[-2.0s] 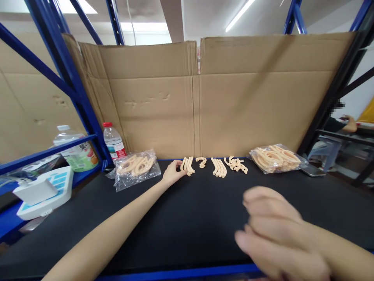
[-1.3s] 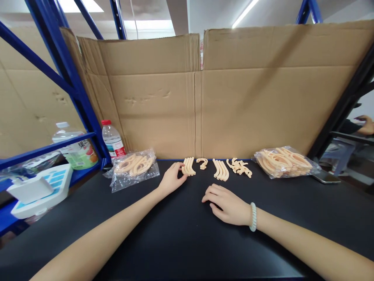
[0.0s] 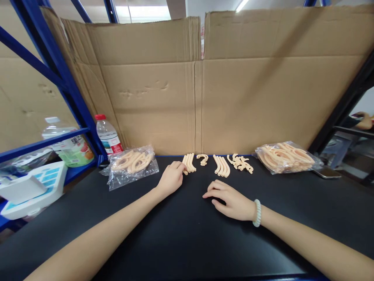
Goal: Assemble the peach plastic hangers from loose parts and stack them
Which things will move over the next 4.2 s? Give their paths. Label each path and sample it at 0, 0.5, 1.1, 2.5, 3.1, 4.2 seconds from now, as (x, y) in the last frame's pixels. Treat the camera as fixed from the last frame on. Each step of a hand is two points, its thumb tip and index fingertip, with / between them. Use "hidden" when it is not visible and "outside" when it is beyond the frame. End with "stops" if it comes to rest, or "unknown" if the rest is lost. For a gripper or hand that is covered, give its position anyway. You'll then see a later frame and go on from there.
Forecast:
peach plastic hanger arm: (184, 163) (182, 164) (178, 165) (193, 173) (194, 173) (196, 177)
peach plastic hanger hook: (203, 158) (203, 158) (200, 157) (215, 163) stops
left hand: (179, 173)/(187, 172) (183, 175)/(187, 174) (187, 172)/(188, 173) (196, 171)/(195, 169) (200, 177)/(198, 174) (204, 182)/(201, 181)
right hand: (214, 200)/(203, 200) (210, 178)/(202, 172) (201, 164)/(199, 163) (210, 179)/(211, 176) (211, 174)/(211, 178) (211, 176)/(215, 180)

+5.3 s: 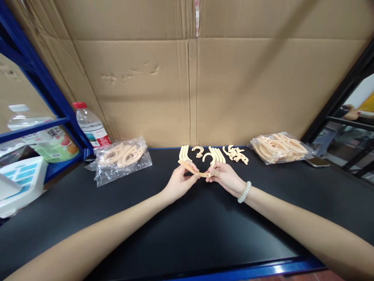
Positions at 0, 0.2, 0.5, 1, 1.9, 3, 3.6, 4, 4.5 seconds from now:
peach plastic hanger arm: (192, 170) (192, 170) (191, 168) (187, 167) (186, 165) (187, 166) (188, 166) stops
peach plastic hanger hook: (211, 158) (211, 159) (210, 158) (205, 160) (203, 157) (201, 158) (198, 164) (200, 166) (200, 167)
peach plastic hanger arm: (213, 154) (213, 154) (213, 154) (213, 154) (213, 154) (213, 156) (214, 161) (212, 163) (208, 166)
left hand: (201, 175)/(198, 174) (202, 175)/(198, 173) (202, 173)/(196, 170) (202, 172)/(198, 171) (200, 171)/(200, 168) (204, 177)/(201, 173) (205, 182)/(201, 179) stops
right hand: (205, 169)/(212, 171) (205, 168)/(211, 171) (204, 169)/(210, 172) (202, 174)/(205, 174) (212, 164)/(208, 167) (210, 171)/(210, 165) (206, 176)/(204, 174) (205, 178)/(203, 177) (203, 180)/(203, 180)

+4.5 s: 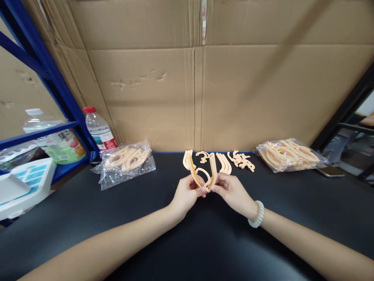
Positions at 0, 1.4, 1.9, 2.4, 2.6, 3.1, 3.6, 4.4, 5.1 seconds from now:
peach plastic hanger arm: (194, 175) (190, 172) (192, 190) (191, 185) stops
peach plastic hanger hook: (205, 173) (212, 165) (210, 174) (207, 171) (208, 170) (209, 171) (209, 171) (207, 170) (206, 169)
peach plastic hanger arm: (214, 173) (231, 183) (226, 190) (224, 185) stops
left hand: (210, 191)/(203, 186) (202, 177)/(198, 174) (182, 192)/(182, 191) (180, 185)/(179, 185) (179, 183)/(179, 183) stops
right hand: (209, 187)/(208, 187) (238, 186)/(236, 180) (235, 191)/(237, 188) (237, 184)/(236, 185) (239, 183)/(239, 184) (240, 184)/(240, 184) stops

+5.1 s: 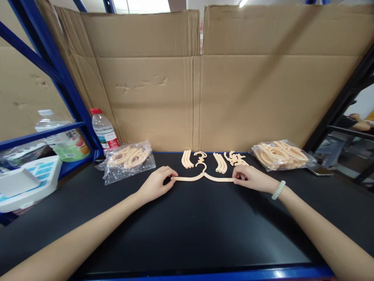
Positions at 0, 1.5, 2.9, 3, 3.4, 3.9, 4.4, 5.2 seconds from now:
peach plastic hanger arm: (183, 159) (183, 159) (182, 159) (182, 159) (182, 155) (191, 177) (188, 179) (186, 186)
peach plastic hanger hook: (199, 155) (199, 155) (198, 154) (199, 154) (215, 146) (223, 167) (218, 164) (209, 169)
left hand: (175, 178)/(178, 178) (173, 178)/(177, 176) (180, 165)/(184, 166) (181, 165)/(184, 167) (182, 162)/(187, 164) (198, 183)/(194, 177) (197, 185)/(195, 180) (198, 189)/(196, 191)
right hand: (235, 181)/(236, 182) (238, 181)/(236, 179) (197, 155)/(199, 156) (199, 152)/(201, 153) (220, 141)/(218, 145) (220, 166)/(218, 167) (210, 177)/(214, 176) (205, 181)/(209, 186)

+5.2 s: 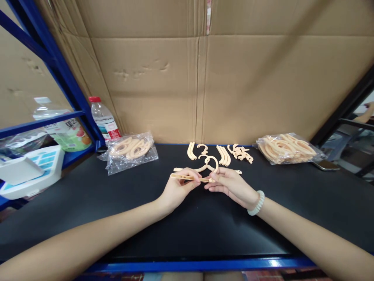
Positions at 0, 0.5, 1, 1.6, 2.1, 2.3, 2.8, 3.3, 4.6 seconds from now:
peach plastic hanger arm: (189, 178) (191, 177) (190, 172) (188, 168) stops
peach plastic hanger hook: (214, 162) (214, 163) (215, 162) (205, 160) (205, 158) (206, 158) (203, 158) (198, 165) (198, 166)
peach plastic hanger arm: (221, 155) (221, 155) (221, 155) (221, 155) (221, 153) (223, 153) (215, 152) (218, 154) (210, 167)
left hand: (202, 181)/(199, 183) (203, 181)/(201, 183) (201, 176)/(196, 173) (205, 178)/(200, 173) (206, 177)/(200, 172) (206, 178)/(200, 172) (205, 178)/(199, 172) (206, 182)/(199, 175) (203, 183)/(196, 177)
right hand: (209, 174)/(212, 179) (207, 175)/(213, 178) (208, 175)/(213, 178) (218, 160)/(217, 161) (221, 161)/(217, 164) (222, 154)/(219, 156) (220, 158)/(215, 156) (211, 171)/(211, 164) (203, 182)/(203, 181)

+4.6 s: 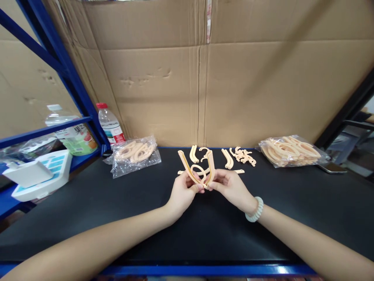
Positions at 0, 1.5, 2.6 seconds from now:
peach plastic hanger arm: (189, 171) (196, 178) (196, 176)
peach plastic hanger hook: (200, 169) (213, 161) (212, 163)
peach plastic hanger arm: (212, 169) (228, 177) (227, 178)
left hand: (205, 186)/(198, 180) (188, 176)/(187, 175) (188, 175)/(192, 174)
right hand: (206, 185)/(206, 184) (240, 174)/(244, 172) (237, 176)/(237, 174)

